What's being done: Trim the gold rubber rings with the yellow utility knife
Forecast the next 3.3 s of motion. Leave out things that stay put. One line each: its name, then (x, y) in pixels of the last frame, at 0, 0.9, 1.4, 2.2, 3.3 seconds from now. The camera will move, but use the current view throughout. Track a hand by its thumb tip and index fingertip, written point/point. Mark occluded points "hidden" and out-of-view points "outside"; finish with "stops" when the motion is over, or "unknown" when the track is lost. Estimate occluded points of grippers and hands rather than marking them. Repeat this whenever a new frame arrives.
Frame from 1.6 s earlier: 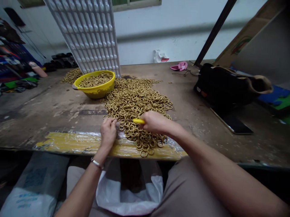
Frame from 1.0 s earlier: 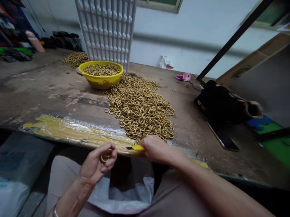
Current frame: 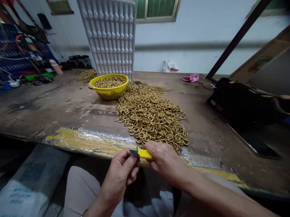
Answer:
yellow utility knife: (145, 154) (139, 135) (147, 142) (140, 145) (147, 138)
handful of gold rubber rings: (135, 162) (124, 167) (132, 156) (128, 154) (128, 162)
left hand: (137, 154)/(137, 159) (129, 151)/(133, 155) (139, 155)/(139, 154) (130, 158)/(129, 164) (133, 150)/(136, 152)
right hand: (151, 157)/(148, 158) (144, 136)/(144, 138) (136, 144)/(142, 149) (149, 145)/(148, 146) (135, 146)/(136, 151)

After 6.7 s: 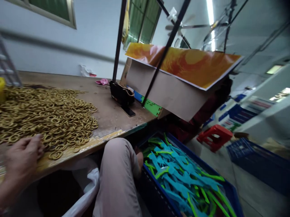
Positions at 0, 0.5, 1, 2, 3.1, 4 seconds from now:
yellow utility knife: (163, 185) (137, 140) (46, 157) (53, 146) (49, 156) (46, 154)
handful of gold rubber rings: hidden (16, 174) (21, 205) (24, 176) outside (1, 192)

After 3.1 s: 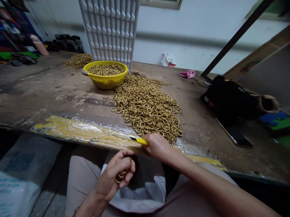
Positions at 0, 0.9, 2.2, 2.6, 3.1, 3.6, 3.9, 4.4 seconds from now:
yellow utility knife: (142, 141) (151, 148) (138, 135) (151, 131) (145, 144) (139, 142) (145, 134) (151, 134)
handful of gold rubber rings: (121, 175) (130, 169) (120, 168) (127, 151) (126, 155) (131, 145) (127, 152) (128, 153)
left hand: (131, 158)/(132, 155) (140, 154)/(139, 159) (127, 153)/(131, 152) (132, 136)/(134, 138) (132, 145)/(133, 150) (134, 151)/(134, 159) (132, 154)/(135, 159) (134, 151)/(132, 144)
right hand: (145, 145)/(147, 147) (147, 152)/(145, 155) (144, 133)/(144, 135) (140, 135)/(144, 140) (146, 145)/(143, 148) (149, 143)/(144, 143) (135, 138)/(140, 150) (138, 142)/(138, 144)

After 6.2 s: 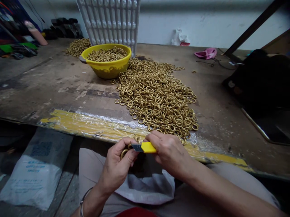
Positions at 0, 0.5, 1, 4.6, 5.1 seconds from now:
yellow utility knife: (148, 147) (156, 133) (161, 137) (192, 116) (201, 112)
handful of gold rubber rings: (126, 152) (130, 155) (132, 155) hidden hidden
left hand: (138, 148)/(138, 149) (135, 159)/(134, 161) (138, 153)/(138, 148) unknown
right hand: (153, 146)/(148, 146) (143, 137)/(146, 147) (143, 144)/(144, 148) (180, 106)/(182, 107) (187, 104)/(187, 105)

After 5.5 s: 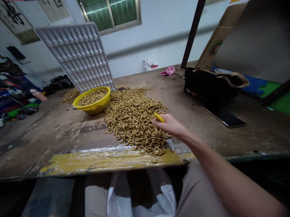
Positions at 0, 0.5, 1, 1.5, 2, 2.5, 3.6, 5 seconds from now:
yellow utility knife: (159, 118) (148, 135) (146, 140) (137, 151) (137, 159) (142, 142) (137, 149) (135, 151)
small bunch of gold rubber rings: hidden hidden (134, 152) (130, 158) (127, 163) (128, 173) (126, 160) (123, 171)
right hand: (152, 124)/(157, 127) (154, 137)/(153, 137) (140, 147)/(137, 149) (128, 162)/(129, 160) (142, 159)/(141, 162) (149, 144)/(147, 146) (129, 157)/(129, 162) (132, 159)/(134, 162)

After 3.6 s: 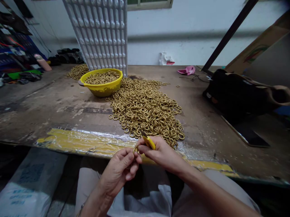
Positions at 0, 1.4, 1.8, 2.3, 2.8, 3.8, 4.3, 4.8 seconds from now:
yellow utility knife: (150, 142) (147, 144) (144, 153) (140, 153) (152, 134) (148, 142) (139, 155) (146, 143)
small bunch of gold rubber rings: (135, 151) (129, 161) (131, 156) (128, 154) (126, 169) (132, 155) (126, 156) (130, 161)
left hand: (134, 153)/(137, 157) (130, 152)/(133, 152) (131, 155)/(133, 160) (131, 154)/(133, 155) (126, 171)/(121, 183) (137, 155)/(136, 156) (133, 153)/(132, 155) (130, 161)/(130, 168)
right hand: (140, 148)/(138, 154) (142, 152)/(145, 156) (144, 156)/(142, 157) (145, 153)/(143, 153) (155, 139)/(153, 139) (140, 149)/(146, 155) (147, 156)/(143, 157) (153, 144)/(152, 145)

